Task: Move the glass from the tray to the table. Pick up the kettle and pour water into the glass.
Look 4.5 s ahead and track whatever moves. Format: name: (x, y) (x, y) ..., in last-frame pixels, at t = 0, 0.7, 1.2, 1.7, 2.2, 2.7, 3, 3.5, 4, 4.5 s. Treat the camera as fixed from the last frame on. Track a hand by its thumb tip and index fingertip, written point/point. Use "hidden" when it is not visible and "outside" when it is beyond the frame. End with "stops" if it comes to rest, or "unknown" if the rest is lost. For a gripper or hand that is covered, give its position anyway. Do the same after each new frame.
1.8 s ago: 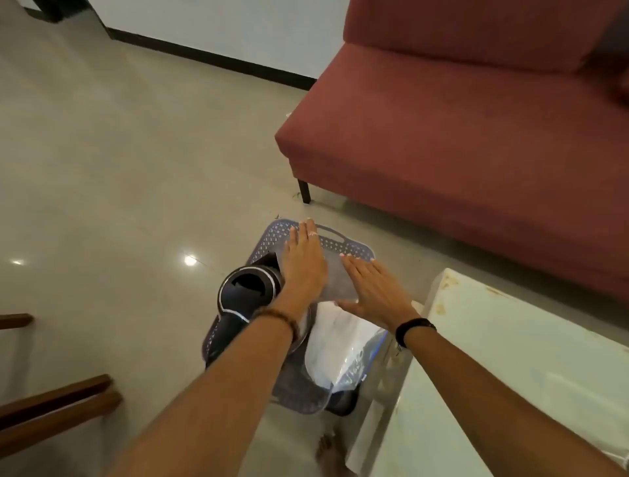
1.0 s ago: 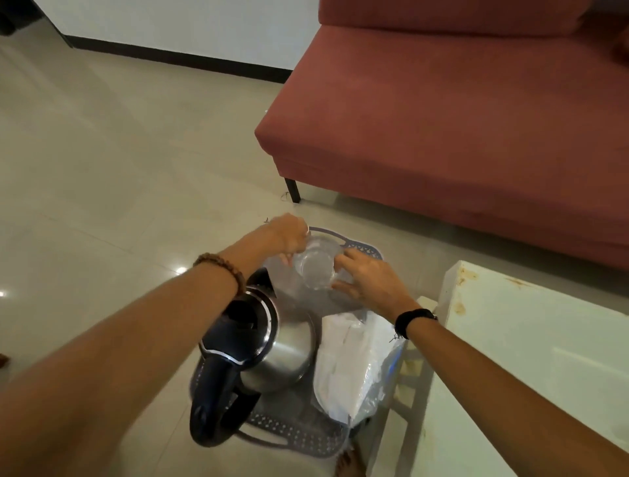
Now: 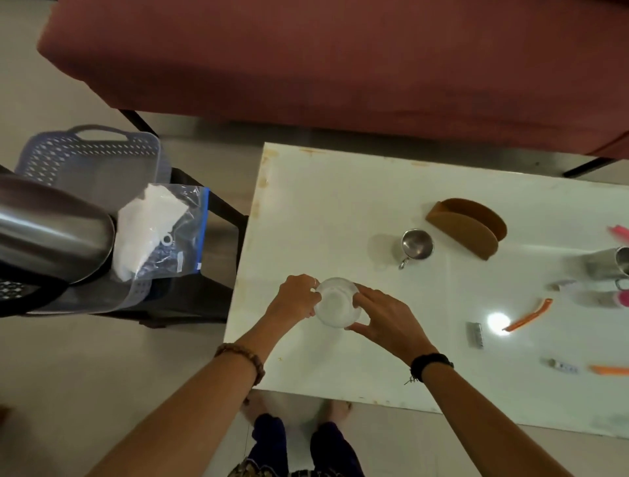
clear drinking glass: (337, 302) (311, 303) stops
steel kettle with black handle: (47, 236) (47, 236) (47, 236) (38, 219) (7, 223) (229, 266) (395, 322) (412, 365) (382, 364) (379, 363)
left hand: (313, 297)/(317, 284) (255, 310)/(258, 287) outside outside/(2, 272) (16, 291)/outside (198, 320)/(151, 273) (298, 319)/(282, 292) (318, 303)/(316, 289) (308, 309)/(295, 275) (308, 323)/(296, 276)
right hand: (347, 329)/(358, 310) (291, 339)/(287, 315) outside outside outside (174, 335)/(228, 394) (438, 401)/(463, 452) (436, 405)/(471, 457) (375, 382)/(414, 429) (355, 351)/(384, 401)

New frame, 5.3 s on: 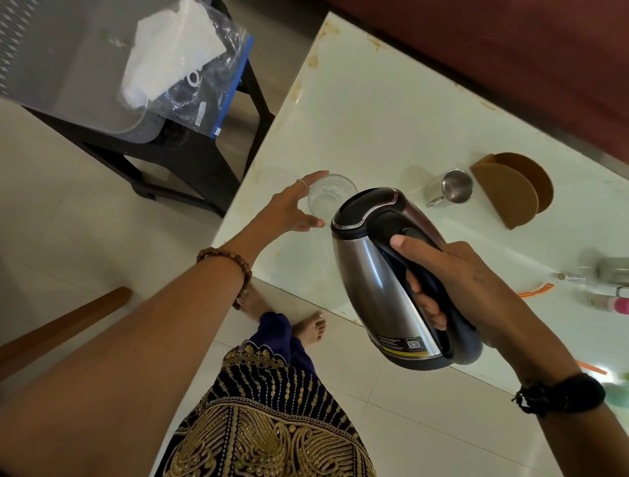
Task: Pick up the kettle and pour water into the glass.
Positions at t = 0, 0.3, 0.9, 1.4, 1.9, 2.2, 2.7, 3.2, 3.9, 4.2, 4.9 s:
steel kettle with black handle: (399, 278) (396, 283) (392, 291) (389, 293) (391, 293) (391, 295) (390, 296) (392, 297) (395, 292) (394, 290) (394, 283)
right hand: (387, 241)/(412, 296) (384, 244)/(405, 299) (383, 244)/(406, 306) (378, 245)/(401, 308) (379, 244)/(400, 304) (375, 249)/(399, 308) (374, 248)/(397, 309) (372, 242)/(399, 299) (376, 236)/(404, 301) (374, 237)/(402, 298) (373, 227)/(405, 282)

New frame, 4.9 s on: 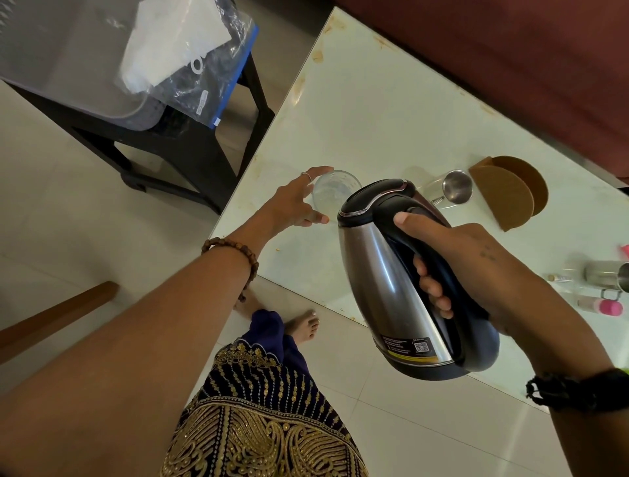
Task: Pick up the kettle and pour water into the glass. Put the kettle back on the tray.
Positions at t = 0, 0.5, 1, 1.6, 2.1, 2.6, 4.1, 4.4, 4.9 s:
steel kettle with black handle: (410, 279) (409, 283) (410, 281) (408, 280) (402, 274) (381, 210) outside outside outside
left hand: (327, 219)/(329, 170) (328, 217)/(329, 170) (328, 218)/(329, 170) (328, 218)/(328, 170) (327, 219)/(330, 170) (296, 175)/(290, 116) outside outside (17, 129)/(16, 120)
right hand: (389, 222)/(421, 279) (386, 225)/(414, 279) (393, 215)/(413, 275) (382, 222)/(413, 278) (391, 236)/(416, 292) (410, 164)/(417, 261) outside outside (116, 126)/(131, 110)

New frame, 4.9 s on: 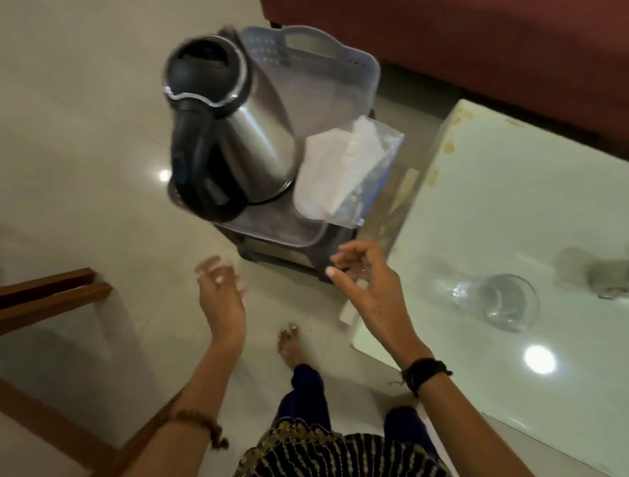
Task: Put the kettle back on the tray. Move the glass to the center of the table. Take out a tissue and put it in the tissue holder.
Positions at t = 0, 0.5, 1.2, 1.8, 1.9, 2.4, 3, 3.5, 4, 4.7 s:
clear drinking glass: (499, 300) (499, 300) (519, 311) outside outside outside outside outside stops
left hand: (227, 264)/(224, 255) (462, 337)/(449, 288) (511, 338)/(525, 283) outside outside outside outside outside outside (368, 243)/(364, 211)
right hand: (326, 271)/(335, 254) (529, 355)/(556, 327) (503, 338)/(547, 287) outside outside outside outside outside outside (418, 227)/(434, 204)

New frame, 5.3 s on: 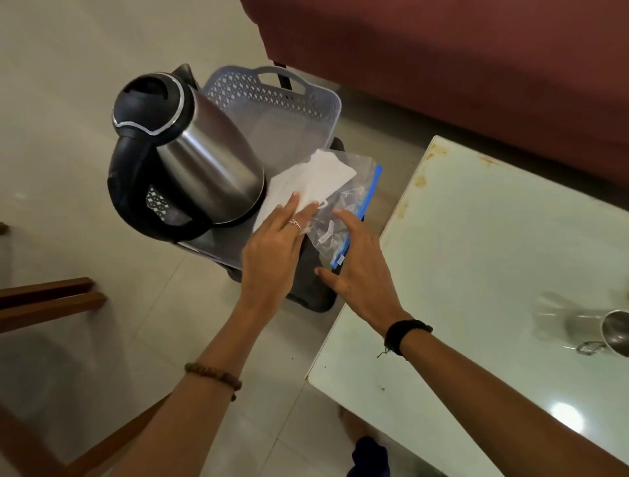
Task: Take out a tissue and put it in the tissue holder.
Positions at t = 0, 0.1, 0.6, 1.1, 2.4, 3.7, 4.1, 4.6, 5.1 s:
clear zip bag of tissues with blue seal: (319, 202) (336, 199) outside outside (622, 468) outside outside outside outside
left hand: (304, 231)/(310, 200) (317, 231)/(319, 202) (599, 363)/outside outside outside/(619, 366) (612, 440)/(625, 457) outside outside outside
right hand: (312, 266)/(337, 212) (331, 264)/(356, 210) outside outside outside/(618, 454) outside outside/(611, 425) (596, 449)/(619, 471) (590, 432)/(581, 444)

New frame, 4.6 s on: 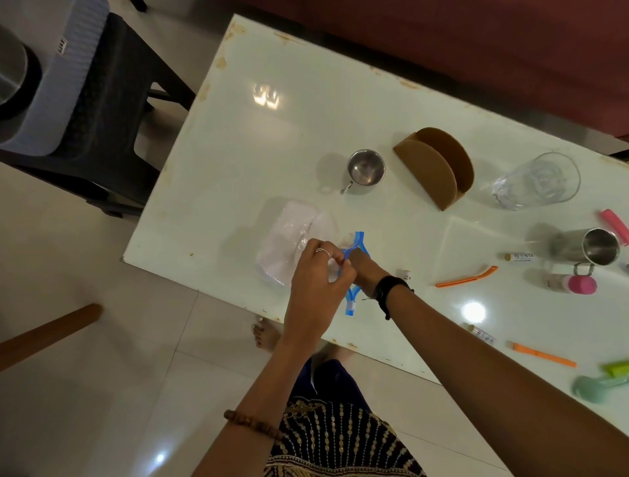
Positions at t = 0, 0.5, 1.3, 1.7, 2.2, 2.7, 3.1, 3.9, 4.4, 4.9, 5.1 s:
clear zip bag of tissues with blue seal: (307, 248) (308, 247) (277, 234) stops
white tissue: hidden hidden (392, 243) (365, 236) (374, 225) (387, 242) (397, 246) (393, 257) (362, 251) (401, 237) (385, 235)
left hand: (343, 259)/(343, 260) (349, 256)/(348, 247) (289, 252)/(279, 219) (331, 201)/(359, 190) (373, 208)/(358, 183) (368, 217)/(355, 190) (388, 222)/(383, 194) (345, 222)/(351, 199) unknown
right hand: (343, 260)/(340, 264) (339, 249)/(329, 257) (398, 228)/(392, 228) (370, 237)/(390, 213) (383, 212)/(364, 219) (419, 211)/(410, 241) (390, 228)/(388, 203) (421, 229)/(416, 219) (408, 216)/(404, 200) (459, 216)/(455, 192) (414, 234)/(405, 204)

